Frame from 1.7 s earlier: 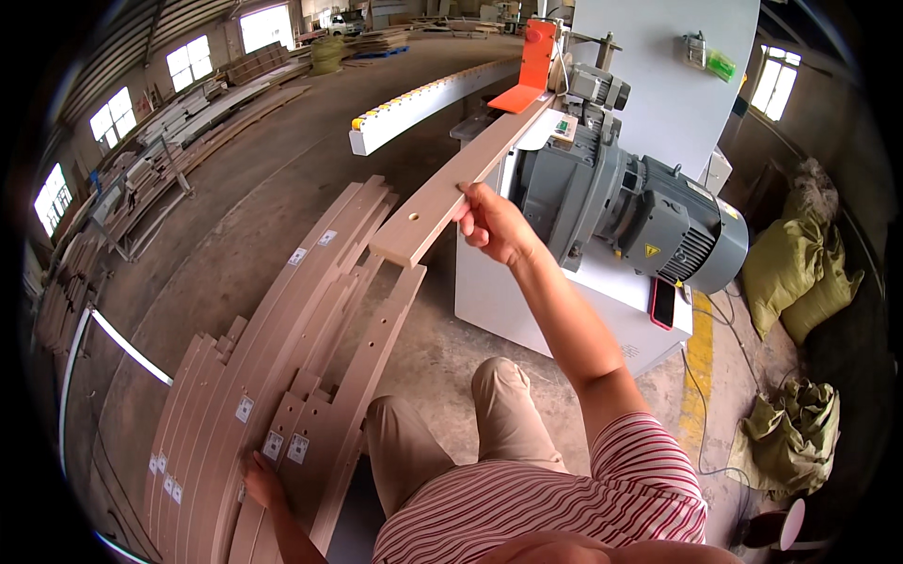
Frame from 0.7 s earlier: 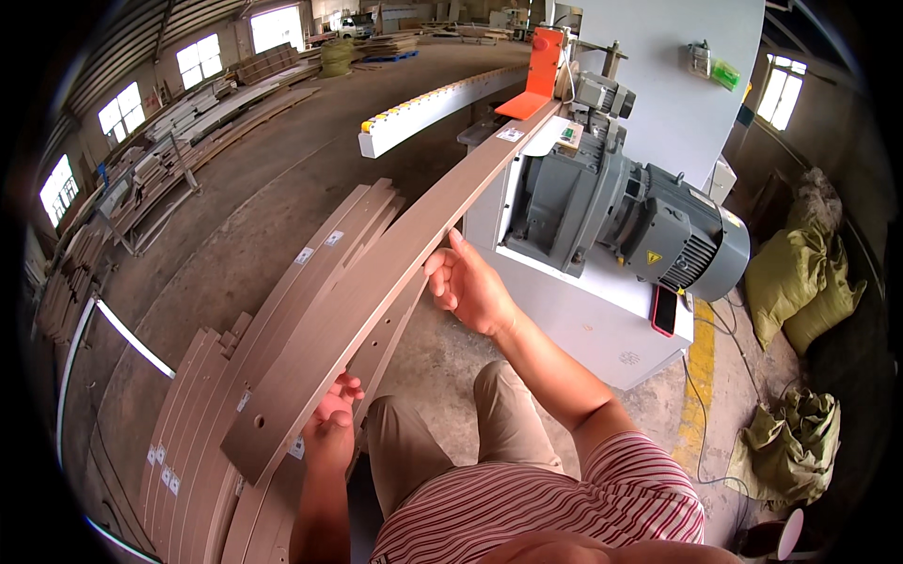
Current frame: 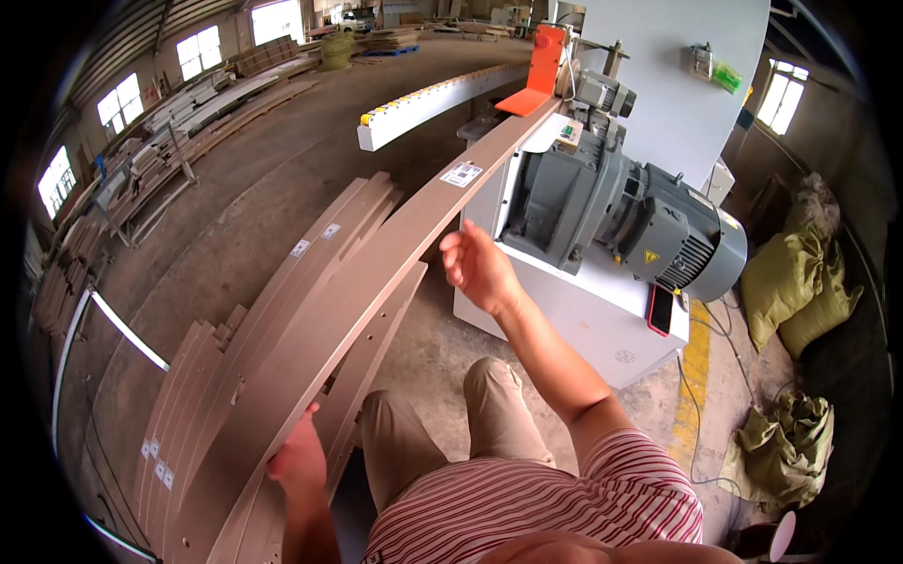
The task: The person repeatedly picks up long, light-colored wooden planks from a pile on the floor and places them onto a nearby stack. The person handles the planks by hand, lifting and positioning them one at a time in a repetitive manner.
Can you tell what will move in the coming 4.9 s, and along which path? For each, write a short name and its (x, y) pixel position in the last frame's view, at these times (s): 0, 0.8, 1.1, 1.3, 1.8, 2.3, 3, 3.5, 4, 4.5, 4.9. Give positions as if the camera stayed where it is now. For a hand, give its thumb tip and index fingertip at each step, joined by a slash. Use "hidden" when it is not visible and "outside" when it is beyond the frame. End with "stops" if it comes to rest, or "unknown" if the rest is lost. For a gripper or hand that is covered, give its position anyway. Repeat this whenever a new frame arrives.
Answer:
long light-brown wooden plank: (367, 268) (340, 286) (276, 356) (281, 430) (318, 449) (342, 395) stops
left hand: (263, 428)/(255, 386) outside/(150, 538) outside outside (229, 561)/(219, 560) (298, 524)/(270, 498) (292, 563)/(258, 538) (285, 555)/(249, 529) (240, 494)/(223, 486) (248, 496)/(225, 489) (250, 494)/(226, 490)
right hand: (470, 221)/(450, 247) (450, 170)/(429, 181) (348, 257)/(331, 272) (326, 342)/(318, 348) (359, 389)/(369, 407) (419, 381)/(420, 391) (468, 373)/(473, 368) (464, 369)/(470, 369) (463, 364)/(467, 362) stops

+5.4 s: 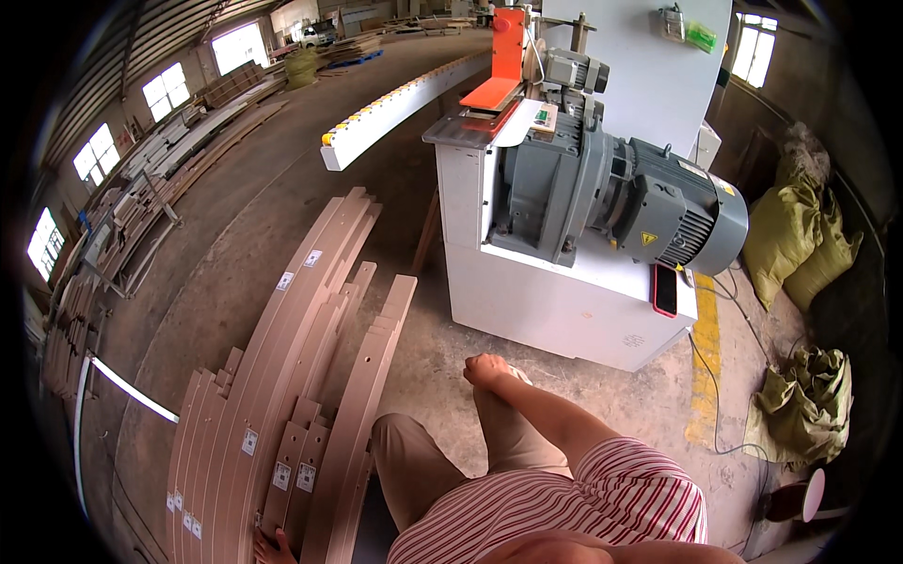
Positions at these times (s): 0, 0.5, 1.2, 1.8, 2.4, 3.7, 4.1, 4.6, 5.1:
long light-brown wooden plank: hidden hidden hidden hidden hidden hidden (572, 120) (572, 120) (422, 219)
left hand: (277, 531)/(255, 531) (277, 531)/(256, 531) (273, 533)/(253, 529) (263, 536)/(250, 537) (261, 538)/(251, 538) outside/(293, 537) unknown
right hand: (469, 371)/(472, 369) (468, 371)/(472, 370) (469, 370)/(474, 369) (472, 371)/(473, 369) (472, 371)/(472, 369) (468, 390)/(471, 375) (474, 390)/(477, 375) (475, 362)/(479, 356) (503, 136)/(486, 157)

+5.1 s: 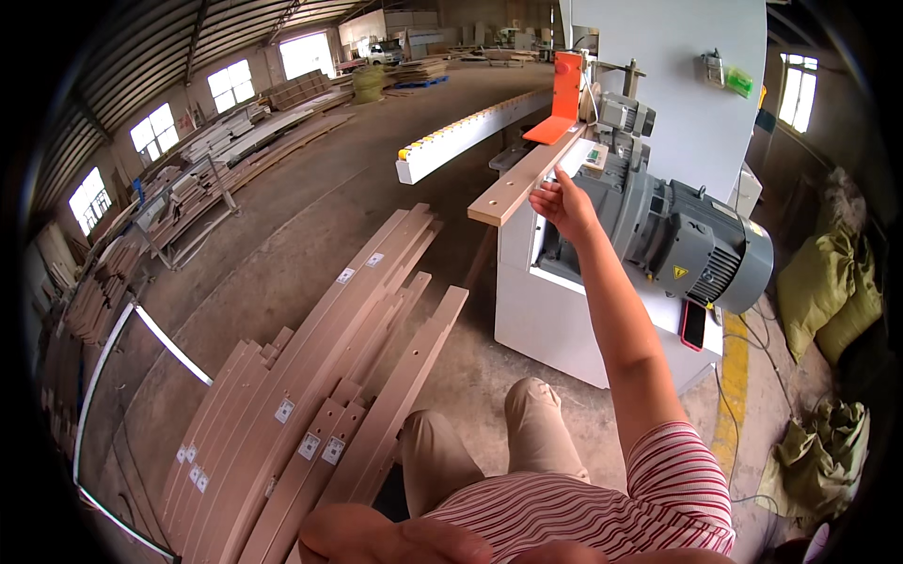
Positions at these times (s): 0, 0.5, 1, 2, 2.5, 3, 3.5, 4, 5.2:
long light-brown wooden plank: (525, 175) (416, 255) (323, 354) (434, 308) (333, 382) (310, 443) (334, 369) (395, 316) (367, 364)
right hand: (560, 170)/(544, 187) (517, 193)/(517, 208) (489, 226)/(477, 244) (470, 246)/(454, 274) (527, 183)/(513, 196) (511, 211)/(499, 226) (509, 203)/(492, 211) (509, 196)/(496, 212) (426, 303)/(404, 311)

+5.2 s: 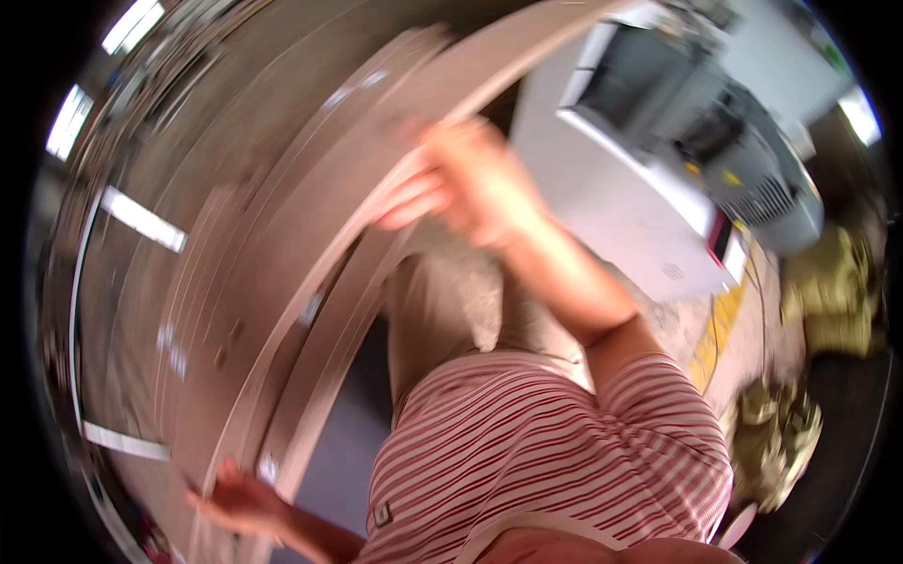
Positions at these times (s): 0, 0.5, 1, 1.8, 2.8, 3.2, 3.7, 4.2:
long light-brown wooden plank: (317, 226) (403, 68) (265, 318) (275, 348) (327, 258) (307, 291) stops
left hand: (187, 493)/(178, 468) (185, 386)/(178, 379) (225, 521)/(233, 518) (228, 444)/(221, 438) (252, 433)/(234, 423) (295, 351)/(279, 335) (316, 320)/(303, 305) (314, 315)/(303, 302)
right hand: (426, 123)/(391, 136) (462, 50)/(436, 71) (309, 222)/(315, 228) (367, 314)/(332, 284) (491, 229)/(494, 210) (705, 227)/(726, 246) (700, 232)/(721, 243) (695, 232)/(719, 244)

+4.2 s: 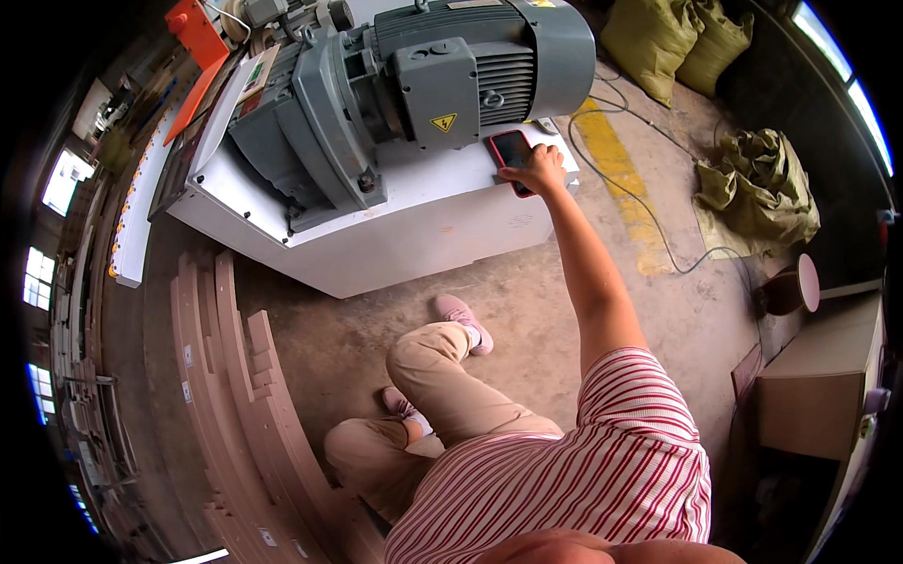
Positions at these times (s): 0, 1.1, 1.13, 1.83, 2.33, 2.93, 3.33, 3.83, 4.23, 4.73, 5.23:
left hand: (326, 529)/(313, 525) outside outside outside (438, 518)/(421, 513) (406, 484)/(381, 472) (343, 505)/(310, 501) (340, 506)/(315, 499) (339, 505)/(317, 500) (378, 493)/(355, 486) (403, 479)/(389, 470)
right hand: (503, 176)/(538, 154) (472, 245)/(471, 243) (453, 266)/(452, 264) (378, 399)/(377, 395) (376, 391)/(376, 386) (393, 367)/(398, 362) (390, 367)/(395, 362) (391, 367)/(394, 362) (393, 363)/(395, 359) (392, 361)/(394, 358) (373, 343)/(379, 345)

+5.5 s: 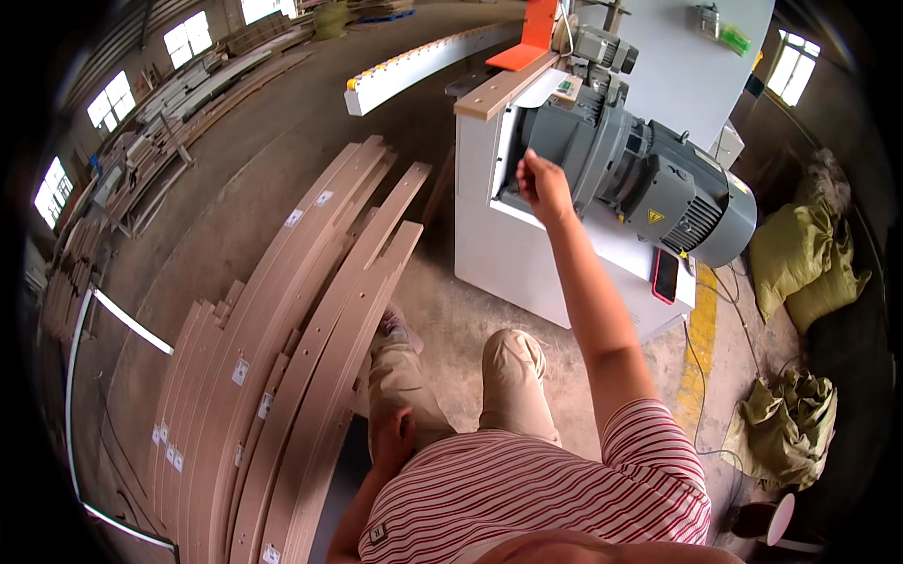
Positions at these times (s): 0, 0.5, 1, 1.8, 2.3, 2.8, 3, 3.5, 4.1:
long light-brown wooden plank: (505, 87) (479, 112) (440, 148) (393, 194) (300, 302) (300, 302) (321, 270) (356, 236) (337, 254)
left hand: (413, 424)/(409, 411) (412, 425)/(408, 413) (412, 425)/(409, 412) (412, 423)/(408, 412) (416, 424)/(414, 413) (386, 378)/(370, 342) (331, 370)/(325, 344) (299, 394)/(301, 337) (237, 429)/(216, 425)
right hand: (528, 155)/(522, 173) (486, 106)/(480, 122) (464, 129)/(454, 152) (425, 201)/(403, 259) (742, 478)/(696, 503) (697, 305)/(673, 286) (516, 165)/(505, 183) (437, 163)/(424, 201) (468, 146)/(440, 184)

